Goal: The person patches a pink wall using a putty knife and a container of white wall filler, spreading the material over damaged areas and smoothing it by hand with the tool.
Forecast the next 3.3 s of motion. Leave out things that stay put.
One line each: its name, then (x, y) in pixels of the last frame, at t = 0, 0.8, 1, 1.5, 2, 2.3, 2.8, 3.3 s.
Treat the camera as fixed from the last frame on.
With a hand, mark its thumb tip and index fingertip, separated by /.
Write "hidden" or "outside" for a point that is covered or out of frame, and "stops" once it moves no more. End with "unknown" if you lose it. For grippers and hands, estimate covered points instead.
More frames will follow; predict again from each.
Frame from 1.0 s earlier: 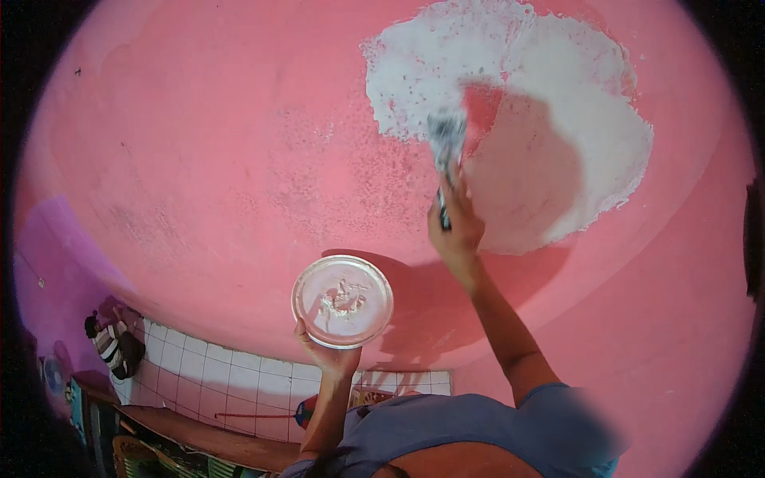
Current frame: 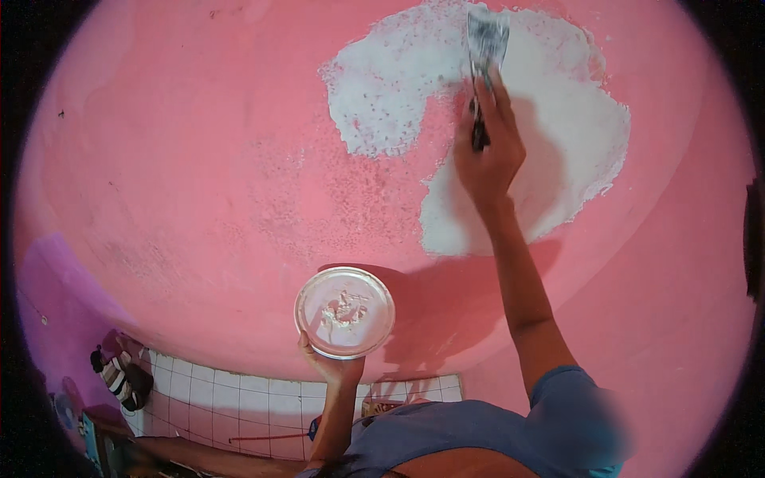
metal putty knife with black handle: (483, 74) (473, 89) (454, 158) (447, 164) (467, 75) (463, 94) (454, 142) (468, 133)
right hand: (471, 113)/(479, 78) (463, 131)/(467, 99) (448, 191)/(452, 165) (445, 198)/(447, 172) (461, 120)/(464, 83) (460, 137)/(461, 103) (453, 175)/(454, 145) (461, 164)/(461, 133)

